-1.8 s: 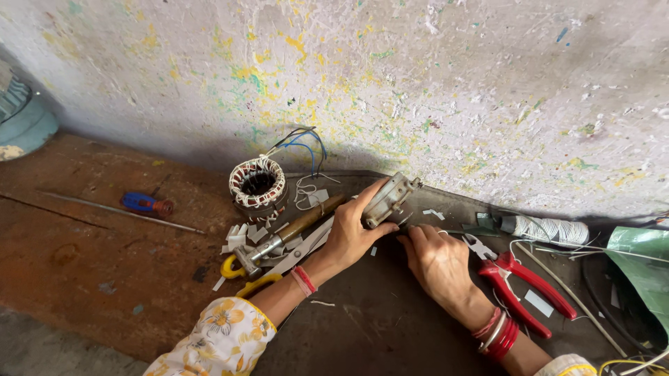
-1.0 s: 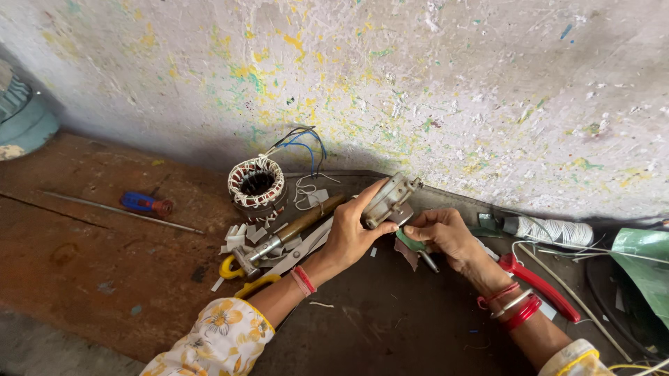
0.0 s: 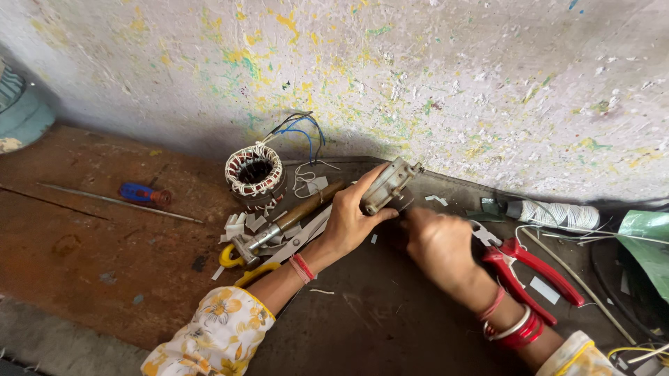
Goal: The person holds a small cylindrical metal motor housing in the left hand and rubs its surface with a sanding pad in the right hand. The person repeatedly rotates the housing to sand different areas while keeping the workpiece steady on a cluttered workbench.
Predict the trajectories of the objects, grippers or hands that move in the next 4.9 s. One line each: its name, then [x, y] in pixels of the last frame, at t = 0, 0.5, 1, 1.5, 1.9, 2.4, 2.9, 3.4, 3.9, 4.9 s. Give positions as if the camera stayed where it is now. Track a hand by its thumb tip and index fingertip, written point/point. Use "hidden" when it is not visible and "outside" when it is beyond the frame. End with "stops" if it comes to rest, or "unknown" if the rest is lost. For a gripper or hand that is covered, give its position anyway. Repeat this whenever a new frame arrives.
green and brown sandpaper piece: [400, 235] [404, 240] [407, 245] [411, 251] [412, 252] [409, 247] [412, 250] [408, 249] [394, 235] hidden
right hand: [421, 235]/[422, 227] [421, 235]/[416, 233] [424, 231]/[422, 232] [417, 239]/[430, 244] [416, 234]/[428, 238] [414, 231]/[428, 237] [416, 233]/[430, 238] [414, 231]/[430, 242] [397, 228]/[411, 224] [409, 231]/[415, 207]

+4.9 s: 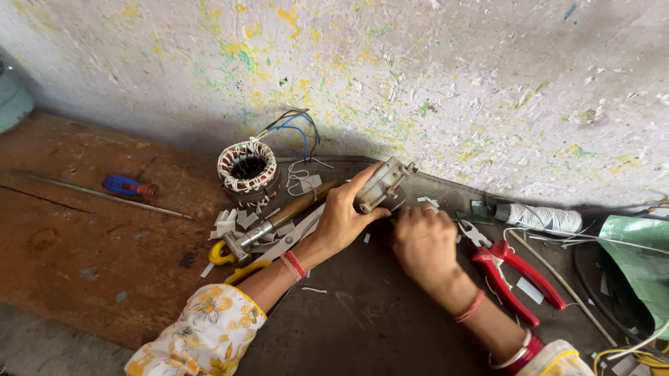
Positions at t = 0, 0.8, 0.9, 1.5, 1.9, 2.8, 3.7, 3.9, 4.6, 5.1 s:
green and brown sandpaper piece: hidden [389, 239] [393, 235] [393, 238] [389, 235] [399, 237] [407, 253] [401, 254] [391, 238] [390, 236]
right hand: [402, 231]/[409, 207] [399, 218]/[409, 215] [396, 216]/[400, 216] [399, 216]/[404, 216] [404, 238]/[407, 215] [396, 212]/[411, 231] [409, 236]/[415, 230] [401, 234]/[410, 224] [396, 223]/[407, 222] [398, 227]/[410, 227]

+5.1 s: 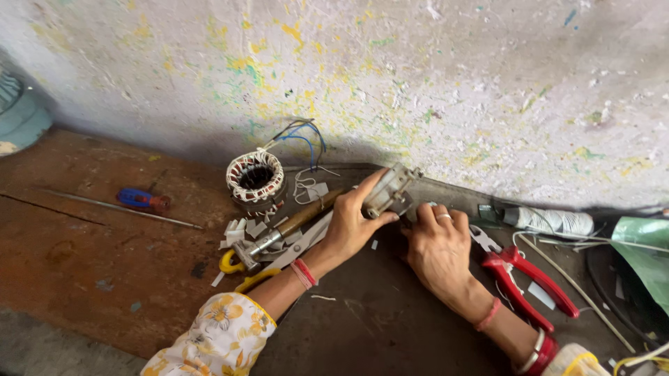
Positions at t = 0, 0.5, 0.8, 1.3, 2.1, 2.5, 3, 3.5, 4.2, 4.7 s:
green and brown sandpaper piece: [398, 240] [412, 241] [408, 232] [402, 235] [402, 236] [399, 236] [401, 241] [404, 236] [397, 237] [399, 241]
right hand: [406, 231]/[417, 231] [408, 244]/[423, 221] [402, 230]/[418, 211] [408, 224]/[417, 214] [406, 212]/[402, 212] [406, 224]/[414, 223] [406, 223]/[413, 216] [401, 216]/[398, 218] [398, 224]/[415, 211] [402, 220]/[411, 212]

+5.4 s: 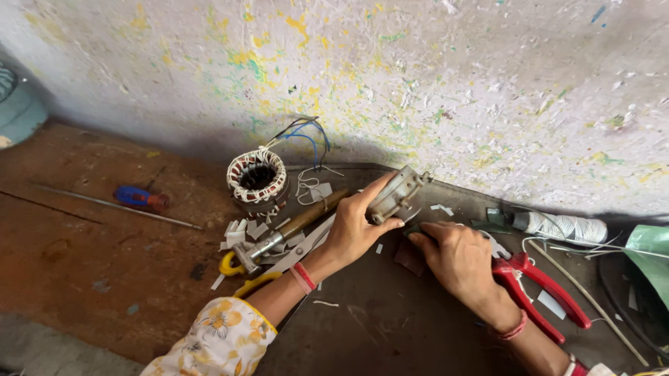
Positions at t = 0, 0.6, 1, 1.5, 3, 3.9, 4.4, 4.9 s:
right hand: [415, 238]/[425, 231] [418, 237]/[427, 237] [415, 230]/[421, 230] [419, 237]/[427, 238] [424, 242]/[434, 244] stops

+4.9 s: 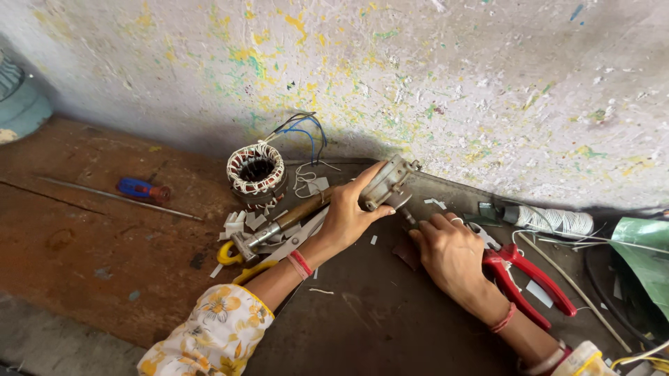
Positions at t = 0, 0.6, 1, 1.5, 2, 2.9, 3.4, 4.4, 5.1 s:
green and brown sandpaper piece: [407, 250] [398, 242] [405, 249] [399, 230] [392, 231] [395, 231] [399, 241] [405, 249] [395, 238]
right hand: [413, 231]/[421, 231] [402, 221]/[414, 224] [411, 231]/[421, 232] [403, 232]/[416, 213] [397, 218]/[406, 208] [396, 213]/[395, 210] [403, 231]/[417, 228] [411, 231]/[420, 232] [403, 222]/[414, 224]

